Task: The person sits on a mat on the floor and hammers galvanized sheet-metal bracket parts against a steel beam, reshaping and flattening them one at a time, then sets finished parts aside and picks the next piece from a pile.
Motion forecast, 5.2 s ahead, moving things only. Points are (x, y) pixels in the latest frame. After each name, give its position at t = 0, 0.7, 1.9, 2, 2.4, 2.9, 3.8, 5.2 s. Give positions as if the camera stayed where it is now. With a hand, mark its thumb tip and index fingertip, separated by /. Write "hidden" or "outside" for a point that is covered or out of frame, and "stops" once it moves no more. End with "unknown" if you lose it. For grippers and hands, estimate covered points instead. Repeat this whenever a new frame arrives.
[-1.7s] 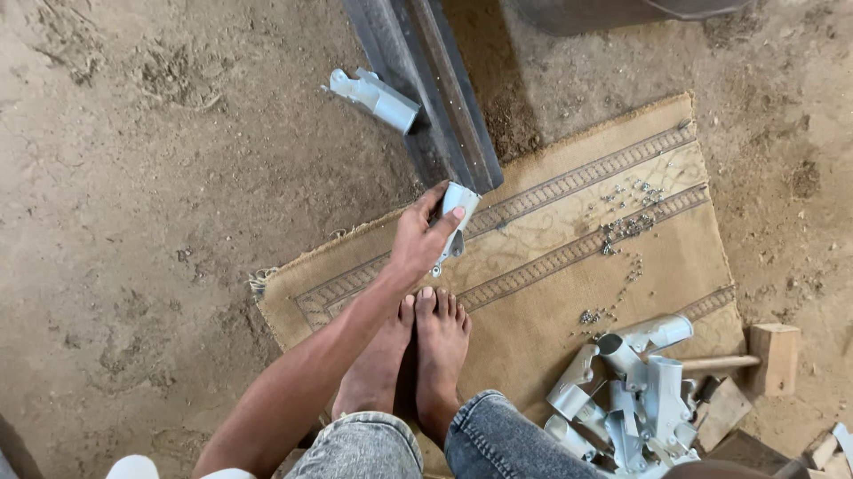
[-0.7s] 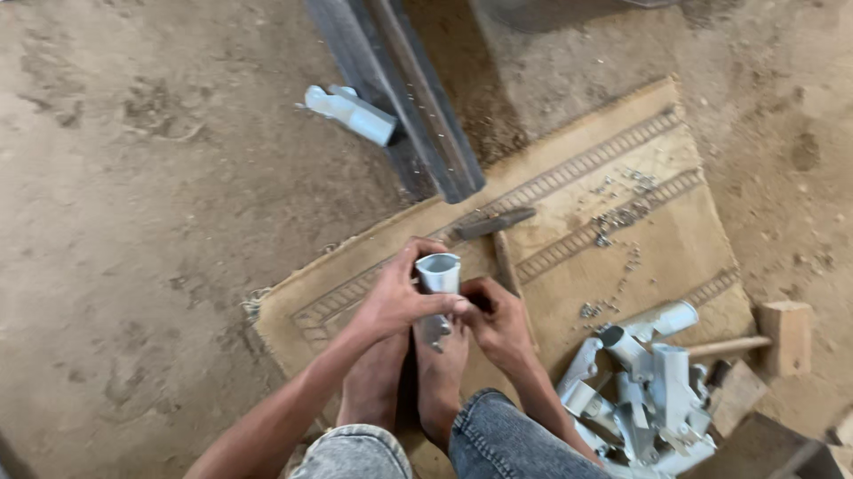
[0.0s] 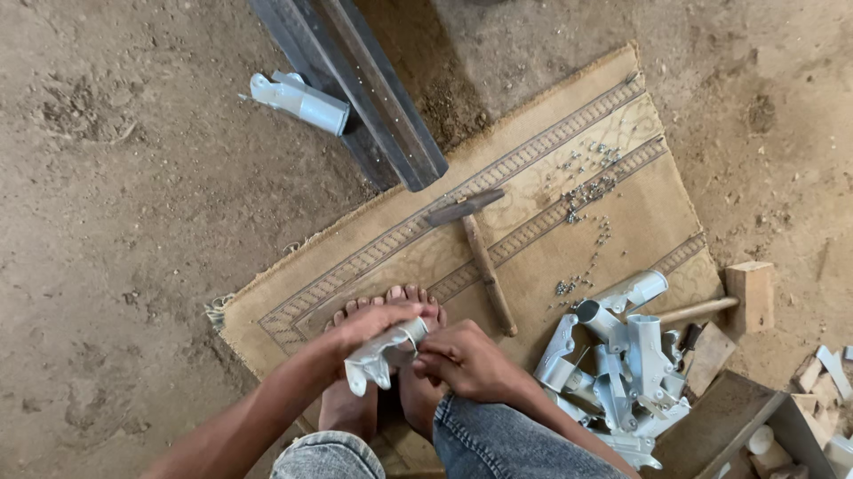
hammer with wooden handle: (477, 246) (477, 246) (510, 228) (527, 240) (651, 319) (495, 227) (465, 250) (474, 254)
galvanized metal bracket: (386, 353) (385, 226) (381, 195) (381, 195) (382, 193) (381, 192) (446, 11) hidden
galvanized metal bracket: (303, 102) (303, 102) (303, 102) (303, 102) (303, 102) (303, 102) (303, 102) (347, 229)
left hand: (415, 293)/(432, 304) (402, 241)/(396, 203) (393, 213)/(390, 178) (395, 213)/(392, 177) (397, 212)/(393, 176) (393, 213)/(392, 176) (498, 109)/(471, 29) (370, 241)/(335, 192)
right hand: (422, 358)/(432, 367) (556, 202)/(556, 198) (521, 311)/(518, 315) (528, 318)/(527, 313) (547, 319)/(536, 313) (509, 302)/(513, 300) (491, 294)/(499, 285) (575, 224)/(580, 223)

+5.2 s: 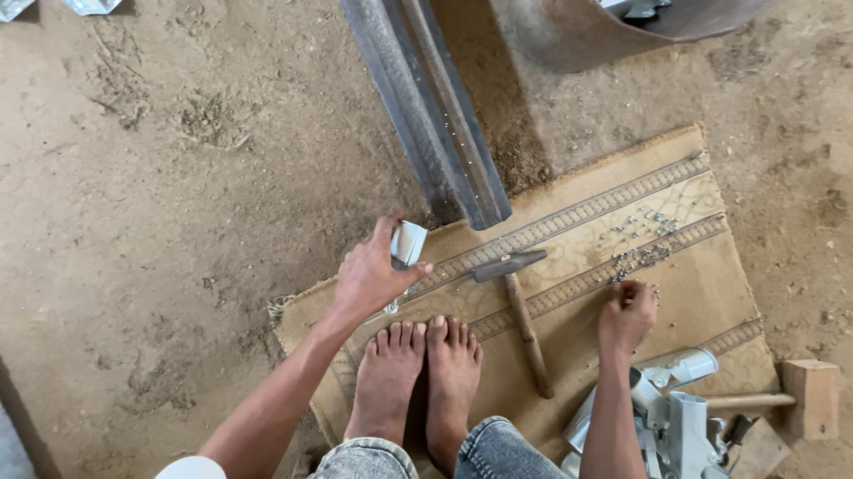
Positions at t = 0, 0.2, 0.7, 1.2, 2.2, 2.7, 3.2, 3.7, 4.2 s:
hammer with wooden handle: (517, 299) (517, 299) (517, 299) (517, 299) (517, 299) (517, 299) (517, 294) (615, 314) (701, 449)
galvanized metal bracket: (404, 253) (414, 263) (441, 305) (428, 300) (450, 285) (466, 298) (461, 247) (465, 240) (467, 237)
left hand: (422, 268)/(398, 218) (429, 257)/(409, 223) (439, 272)/(451, 253) (404, 251)/(445, 271) (461, 293)/(446, 256) (472, 312)/(462, 280) (470, 254)/(450, 221) (478, 242)/(452, 209) (478, 241)/(453, 207)
right hand: (621, 287)/(626, 286) (639, 300)/(643, 299) (483, 282)/(480, 275) (494, 300)/(490, 294) (483, 232)/(479, 221) (509, 247)/(471, 283) (523, 339)/(541, 335) (574, 379)/(573, 373) (583, 387)/(587, 379)

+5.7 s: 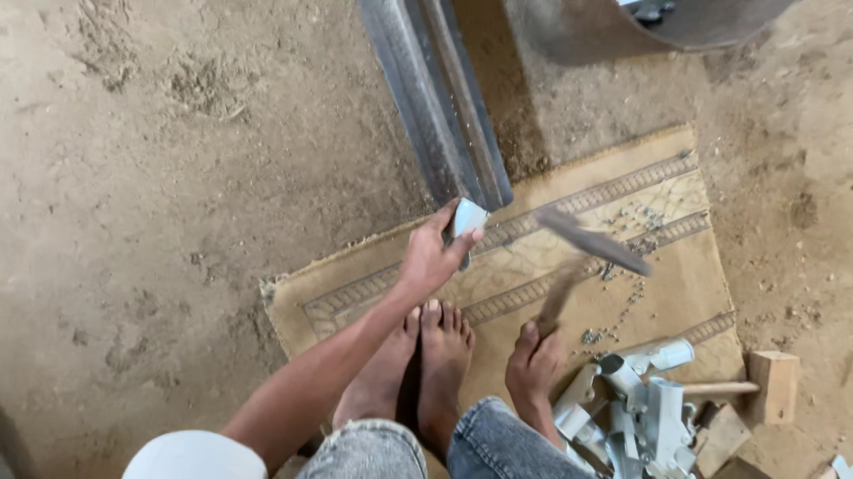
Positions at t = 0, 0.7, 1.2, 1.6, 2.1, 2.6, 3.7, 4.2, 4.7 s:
hammer with wooden handle: (573, 270) (556, 256) (556, 256) (556, 256) (556, 256) (556, 256) (535, 239) (557, 249) (527, 257)
galvanized metal bracket: (467, 226) (455, 288) (444, 332) (441, 354) (431, 239) (436, 227) (442, 224) stops
left hand: (478, 234)/(455, 200) (477, 307)/(472, 264) (461, 297)/(444, 264) (424, 358)/(446, 311) (450, 264)/(452, 220) (442, 243)/(449, 208) (449, 243)/(455, 208) stops
right hand: (531, 325)/(535, 324) (469, 315)/(475, 301) (467, 335)/(471, 329) (452, 359)/(456, 372) (593, 275)/(596, 273) (507, 257)/(510, 258) (541, 323)/(553, 317) (558, 330)/(576, 317) (517, 319)/(528, 311)

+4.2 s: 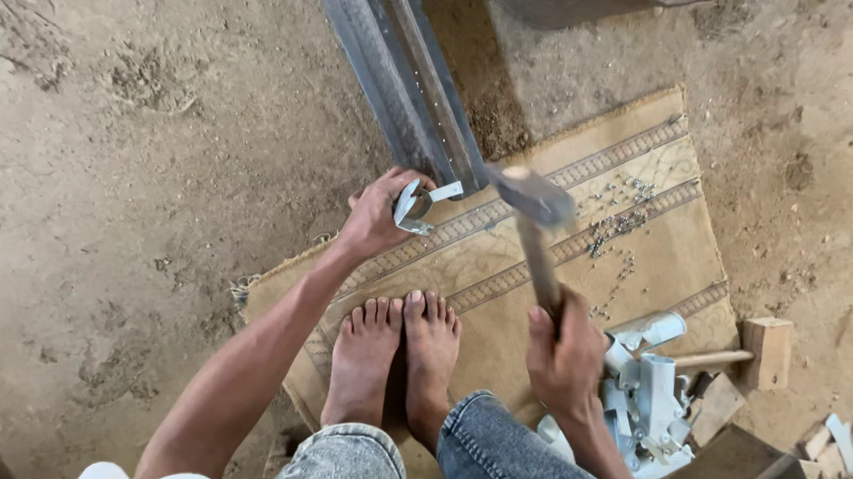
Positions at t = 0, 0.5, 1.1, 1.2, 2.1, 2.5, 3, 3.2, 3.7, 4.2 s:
hammer with wooden handle: (532, 233) (507, 240) (531, 329) stops
bunch of galvanized metal brackets: (646, 402) (646, 402) (646, 402) (646, 402) (616, 433) (630, 415) (614, 404) (628, 376) hidden hidden
left hand: (428, 232)/(429, 193) (430, 229)/(429, 190) (599, 186)/(708, 78) (547, 260)/(615, 188) (638, 404)/(603, 358) (629, 405)/(593, 358) (629, 396)/(598, 399) (572, 355)/(559, 356) (341, 174)/(319, 160) (552, 221)/(545, 161)
right hand: (541, 314)/(560, 299) (503, 303)/(515, 293) (569, 446)/(572, 439) outside/(599, 478) (639, 462)/(650, 454) (620, 426)/(641, 421) (604, 397)/(626, 389) (594, 374)/(620, 365) (295, 206)/(317, 137) (622, 423)/(667, 395)

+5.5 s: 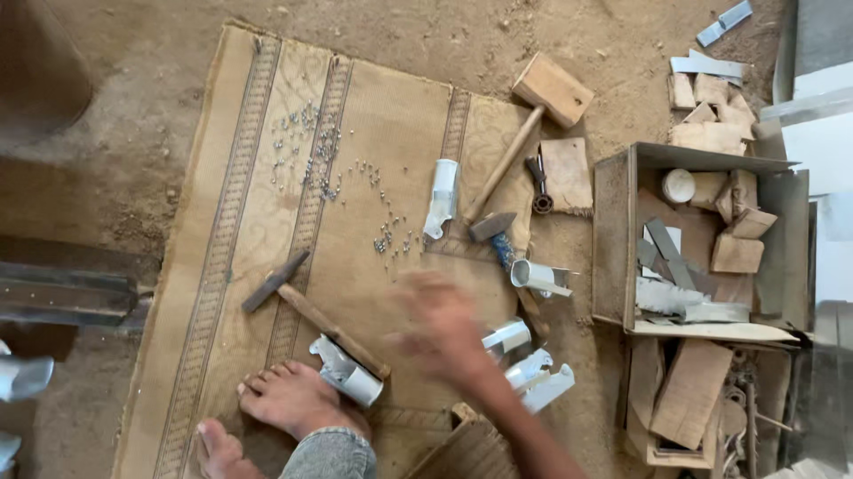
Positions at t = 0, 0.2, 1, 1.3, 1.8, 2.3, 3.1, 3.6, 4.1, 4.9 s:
galvanized metal bracket: (441, 198) (441, 198) (441, 198) (441, 198) (441, 198) (441, 198) (143, 334) outside (209, 319) (185, 343)
galvanized metal bracket: (538, 277) (528, 278) (537, 428) (537, 430) (309, 391) hidden hidden hidden hidden hidden
galvanized metal bracket: (346, 373) (346, 373) (350, 384) (407, 380) (30, 414) hidden hidden hidden hidden hidden
galvanized metal bracket: (504, 339) (504, 339) (504, 339) (504, 339) (504, 339) (504, 339) (345, 315) hidden hidden hidden
galvanized metal bracket: (538, 381) (538, 381) (538, 381) (531, 377) (301, 330) hidden hidden hidden hidden hidden
left hand: (174, 391)/(143, 365) (311, 363)/(328, 336) (369, 390)/(384, 385) (403, 401)/(423, 361) (46, 384)/outside (274, 228)/(239, 186) (239, 357)/(217, 327) outside/(75, 463) (210, 323)/(171, 307) (177, 348)/(158, 326)
right hand: (398, 345)/(398, 293) (509, 315)/(518, 257) (523, 448)/(513, 399) (523, 442)/(518, 395) (336, 401)/(309, 346) (267, 390)/(253, 373) (363, 321)/(356, 280) (312, 163)/(310, 145) (358, 181)/(362, 179) (177, 292)/(173, 283)

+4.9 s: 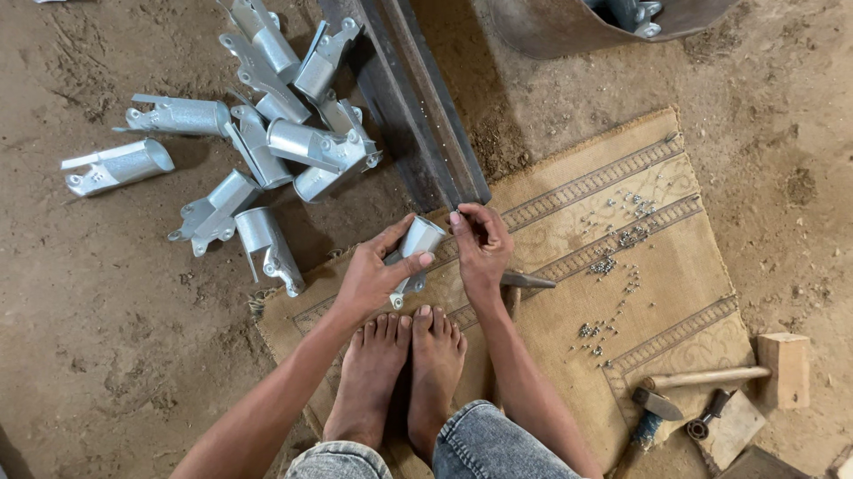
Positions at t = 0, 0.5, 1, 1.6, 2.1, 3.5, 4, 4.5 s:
hammer with wooden handle: (512, 295) (512, 295) (512, 295) (512, 295) (512, 295) (542, 292) (505, 241) (616, 331)
galvanized metal bracket: (416, 250) (457, 279) (430, 261) (347, 240) (405, 244) (445, 233) stops
left hand: (430, 259)/(411, 218) (472, 294)/(458, 259) (445, 269)/(431, 232) (362, 235)/(343, 201) (418, 247)/(401, 210) (459, 238)/(431, 204) (460, 232)/(435, 200) (459, 231)/(436, 199)
right hand: (454, 217)/(460, 209) (500, 217)/(467, 245) (502, 235)/(477, 244) (463, 266)/(464, 259) (460, 233)/(459, 228) (533, 344)/(534, 337) (524, 332)/(533, 325) (552, 354)/(552, 344)

